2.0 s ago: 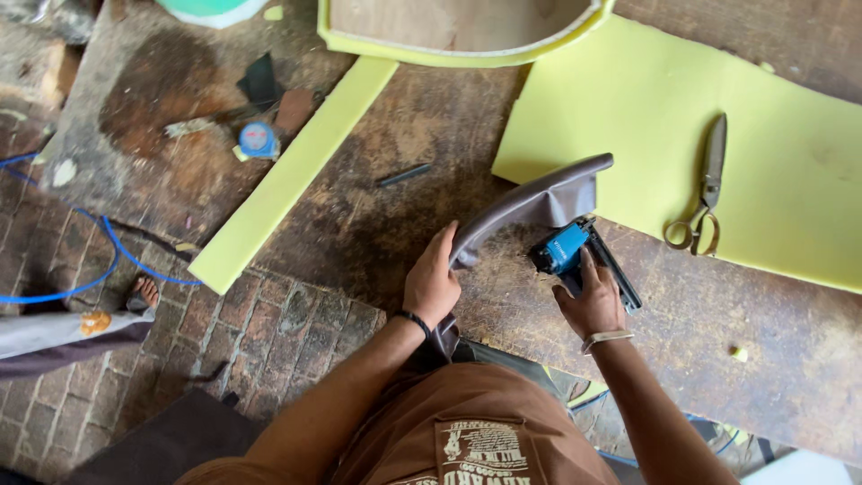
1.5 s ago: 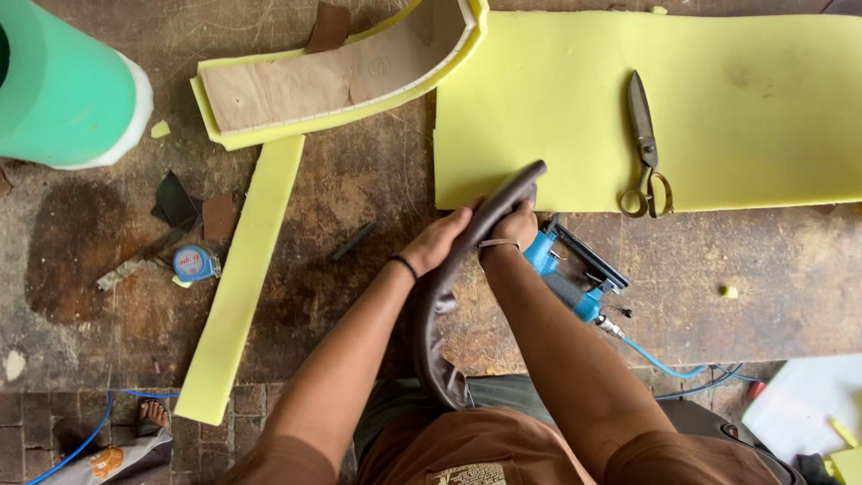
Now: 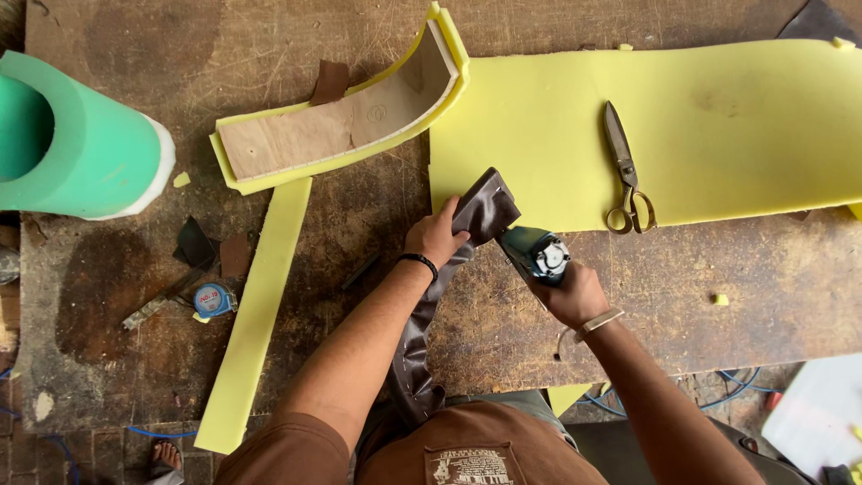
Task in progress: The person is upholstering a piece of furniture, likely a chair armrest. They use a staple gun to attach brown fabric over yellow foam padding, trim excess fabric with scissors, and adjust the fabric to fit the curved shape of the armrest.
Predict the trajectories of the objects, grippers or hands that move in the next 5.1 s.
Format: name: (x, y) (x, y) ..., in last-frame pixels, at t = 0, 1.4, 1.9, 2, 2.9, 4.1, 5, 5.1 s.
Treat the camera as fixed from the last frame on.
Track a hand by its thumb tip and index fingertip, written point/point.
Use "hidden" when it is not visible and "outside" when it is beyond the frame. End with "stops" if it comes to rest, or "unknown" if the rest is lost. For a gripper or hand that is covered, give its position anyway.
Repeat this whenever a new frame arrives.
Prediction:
curved armrest covered in brown leather: (442, 269) (438, 274) (439, 274) (438, 275) (382, 249) (418, 277) (418, 261) (421, 263)
blue pneumatic staple gun: (537, 257) (484, 274) (493, 266) (511, 269) (597, 294) stops
large metal scissors: (626, 174) (626, 174) (626, 174) (626, 174) (606, 169) (540, 447) (505, 422) (493, 404)
left hand: (466, 238)/(455, 196) (435, 283)/(436, 222) (435, 288)/(437, 227) (433, 289)/(438, 231) (490, 328)/(476, 298) (475, 364)/(473, 360) (451, 371)/(448, 368) (451, 374)/(450, 371)
right hand: (538, 285)/(553, 274) (496, 293)/(508, 290) (500, 295)/(512, 287) (513, 296)/(524, 281) (598, 208)/(612, 189) (558, 439)/(548, 472) (522, 428)/(522, 460) (512, 416)/(511, 447)

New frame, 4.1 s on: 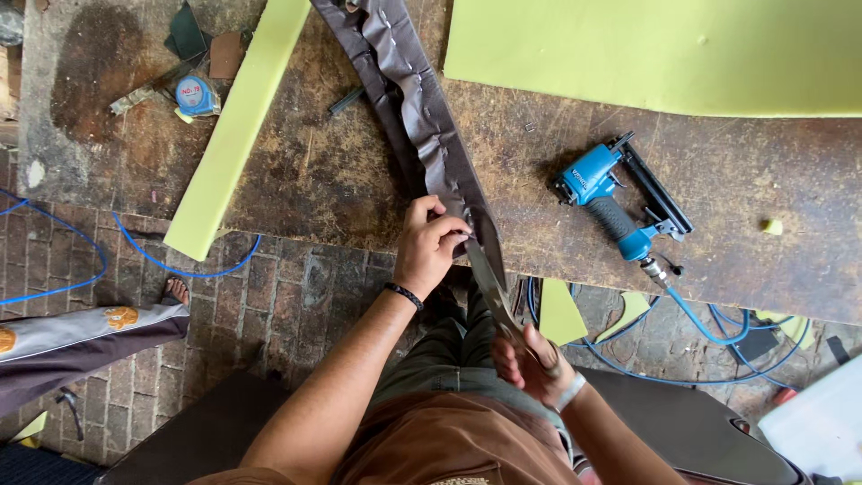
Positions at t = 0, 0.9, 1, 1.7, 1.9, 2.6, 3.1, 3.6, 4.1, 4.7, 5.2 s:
curved armrest covered in brown leather: (420, 121) (424, 102) (426, 105) (440, 124) (445, 129) (462, 138) (455, 136) (468, 135) (463, 145) (457, 135) (459, 134)
large metal scissors: (502, 315) (474, 286) (468, 266) (467, 277) (467, 281) (484, 299) (468, 258) (464, 260) (468, 270) (470, 225) (483, 216)
left hand: (465, 234)/(462, 228) (437, 235)/(434, 230) (436, 237)/(435, 233) (434, 261)/(432, 258) (436, 270)/(433, 268) (461, 198)/(436, 192) (447, 197)/(435, 201) (448, 201)/(436, 208) (445, 202)/(433, 208) stops
right hand: (532, 325)/(513, 356) (499, 310)/(491, 342) (491, 296)/(483, 327) (476, 308)/(477, 336) (467, 312)/(473, 338) (491, 322)/(493, 350) (459, 294)/(464, 319) (441, 304)/(449, 324) (460, 295)/(449, 320) (451, 261)/(453, 283) (467, 253)/(470, 276)

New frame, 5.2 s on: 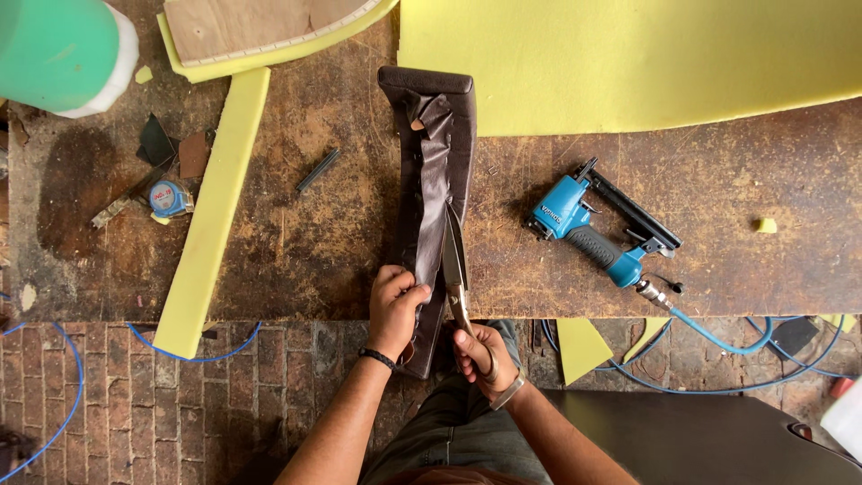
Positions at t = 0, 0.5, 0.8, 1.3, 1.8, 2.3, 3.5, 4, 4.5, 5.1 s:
curved armrest covered in brown leather: (431, 216) (442, 228) (449, 215) (458, 213) (453, 233) (460, 227) (470, 227) (435, 228) (445, 222) (440, 227)
large metal scissors: (458, 299) (470, 299) (475, 308) (455, 298) (464, 286) (467, 300) (470, 302) (511, 374) (626, 287) (577, 226)
left hand: (426, 289)/(414, 295) (432, 297)/(419, 301) (449, 265)/(415, 235) (471, 208)/(456, 216) (468, 216)/(461, 221) (479, 243)/(471, 242) (485, 247)/(473, 251) (520, 236)/(517, 207) (552, 226)/(554, 206) (555, 209)/(553, 205)
right hand: (458, 330)/(466, 352) (473, 327)/(475, 349) (481, 338)/(483, 361) (449, 328)/(452, 346) (457, 315)/(452, 333) (456, 330)/(446, 348) (437, 320)/(438, 336) (480, 409)/(507, 414) (746, 361)/(778, 370) (672, 233)/(693, 222)

